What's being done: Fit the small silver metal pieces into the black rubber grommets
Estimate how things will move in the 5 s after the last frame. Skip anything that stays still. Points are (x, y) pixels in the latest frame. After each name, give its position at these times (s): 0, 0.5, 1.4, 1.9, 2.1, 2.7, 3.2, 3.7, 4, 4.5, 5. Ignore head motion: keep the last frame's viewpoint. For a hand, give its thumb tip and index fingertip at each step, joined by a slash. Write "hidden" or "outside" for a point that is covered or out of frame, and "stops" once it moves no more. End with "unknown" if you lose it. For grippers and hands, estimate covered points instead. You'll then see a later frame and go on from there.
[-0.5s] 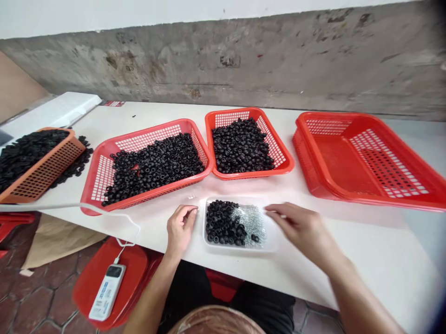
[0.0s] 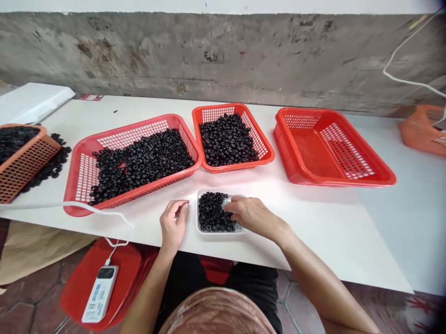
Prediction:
black rubber grommet: hidden hidden hidden (222, 191) (221, 189) (221, 186) (223, 191) (219, 191) (216, 186) (225, 180) (218, 168)
left hand: (187, 204)/(189, 203) (222, 190)/(224, 193) (229, 201)/(234, 194) (221, 189)/(228, 187) (221, 188)/(225, 186) (222, 188)/(222, 184) (222, 195)/(225, 188) (218, 188)/(218, 186) (217, 185)/(216, 184) (225, 175)/(229, 177) (219, 165)/(222, 169)
right hand: (236, 214)/(227, 212) (240, 211)/(234, 212) (228, 197)/(228, 199) (236, 205)/(237, 208) (234, 207)/(234, 213) (225, 187)/(223, 187) (225, 188)/(226, 191) (233, 206)/(229, 207) (233, 207)/(233, 208) (234, 181)/(231, 181) (221, 166)/(212, 163)

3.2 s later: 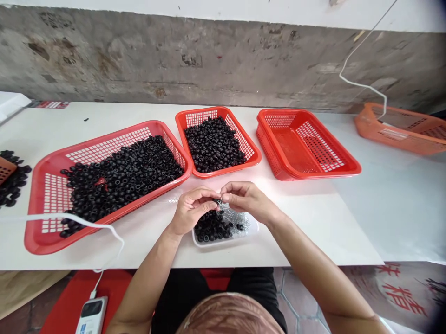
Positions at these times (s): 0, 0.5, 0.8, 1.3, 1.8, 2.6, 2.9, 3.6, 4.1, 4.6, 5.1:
black rubber grommet: (218, 200) (214, 201) (211, 197) (219, 189) (211, 177) (214, 175) (213, 174) (214, 176) (212, 176) stops
small silver metal piece: hidden hidden hidden (223, 189) (220, 182) (217, 171) (217, 170) hidden hidden hidden hidden
left hand: (218, 205)/(220, 197) (213, 198)/(212, 196) (212, 195)/(210, 194) (219, 185)/(222, 185) (211, 174)/(214, 177) (212, 175)/(215, 172) (214, 177)/(210, 161) (213, 180)/(209, 157) (213, 179)/(207, 157) (209, 175)/(204, 157) (209, 172)/(212, 173)
right hand: (219, 198)/(220, 199) (227, 211)/(223, 213) (228, 213)/(227, 213) (228, 189)/(225, 189) (214, 176)/(204, 173) (221, 170)/(216, 171) (221, 168)/(216, 170) (220, 171)/(212, 174) (217, 173)/(211, 176) (211, 181)/(203, 169) (211, 174)/(203, 167)

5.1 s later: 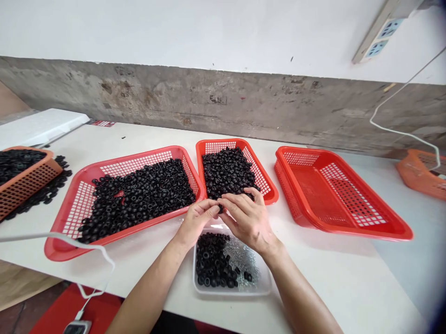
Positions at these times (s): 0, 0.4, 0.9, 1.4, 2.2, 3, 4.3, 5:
left hand: (221, 207)/(224, 207) (221, 212)/(222, 212) (225, 211)/(226, 212) (224, 210)/(226, 213) (224, 213)/(229, 211) (227, 215)/(230, 217) (226, 211)/(217, 202) (222, 207)/(222, 204)
right hand: (222, 210)/(215, 201) (217, 214)/(211, 204) (220, 214)/(213, 201) (219, 215)/(212, 201) (219, 217)/(213, 204) (229, 214)/(221, 210) (230, 210)/(215, 206) (219, 210)/(211, 201)

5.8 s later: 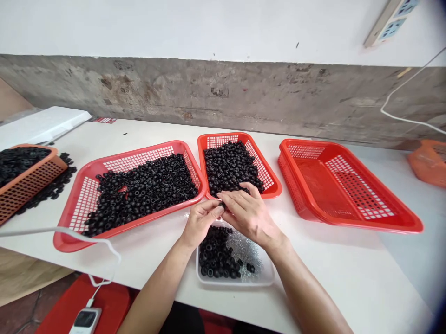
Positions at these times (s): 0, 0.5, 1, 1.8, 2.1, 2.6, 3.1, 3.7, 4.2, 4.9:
left hand: (224, 208)/(228, 209) (220, 206)/(226, 208) (220, 207)/(225, 209) (223, 208)/(229, 212) (220, 206)/(227, 217) (221, 213)/(229, 210) (221, 209)/(227, 212) (221, 209)/(223, 210) (223, 211)/(224, 208) (223, 208)/(222, 198)
right hand: (221, 209)/(213, 197) (217, 210)/(209, 196) (218, 208)/(214, 198) (217, 214)/(213, 203) (220, 215)/(214, 204) (219, 218)/(213, 206) (221, 216)/(212, 199) (225, 211)/(211, 202) (225, 210)/(218, 206) (227, 206)/(221, 206)

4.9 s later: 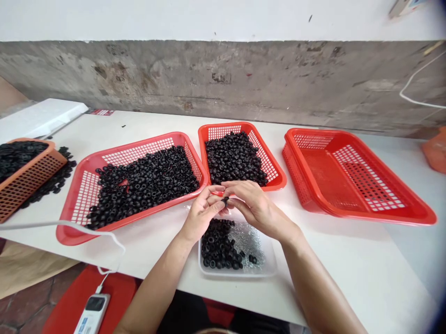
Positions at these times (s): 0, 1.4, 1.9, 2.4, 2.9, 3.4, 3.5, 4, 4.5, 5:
black rubber grommet: (225, 199) (225, 201) (224, 205) (223, 208) (225, 206) (263, 206) (299, 202) hidden hidden hidden
left hand: (226, 201)/(224, 191) (226, 203)/(228, 209) (227, 204)/(229, 211) (222, 206)/(225, 217) (226, 207)/(229, 207) (216, 195)/(224, 194) (220, 196)/(224, 195) (227, 200)/(226, 198) (235, 213)/(237, 213) (237, 218)/(236, 214)
right hand: (230, 199)/(223, 199) (221, 204)/(217, 194) (221, 209)/(218, 204) (218, 216)/(213, 200) (220, 213)/(214, 196) (245, 208)/(253, 187) (275, 198)/(288, 169) (229, 228)/(228, 233) (226, 228)/(226, 232) (244, 232)/(242, 237)

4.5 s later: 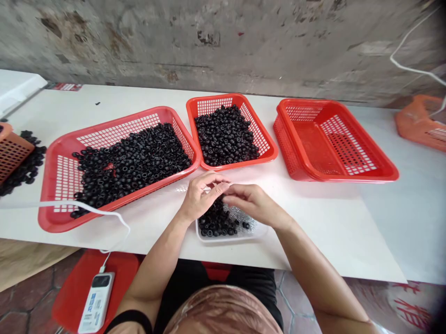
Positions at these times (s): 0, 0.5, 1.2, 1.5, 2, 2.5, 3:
left hand: (229, 184)/(232, 184) (231, 190)/(230, 186) (229, 186)/(230, 181) (231, 186)/(232, 182) (227, 178)/(224, 177) (229, 184)/(229, 183) (229, 183)/(230, 179)
right hand: (222, 199)/(222, 204) (239, 202)/(236, 207) (238, 210)/(238, 213) (242, 193)/(241, 197) (233, 180)/(234, 189) (233, 184)/(234, 188) (236, 197)/(238, 201)

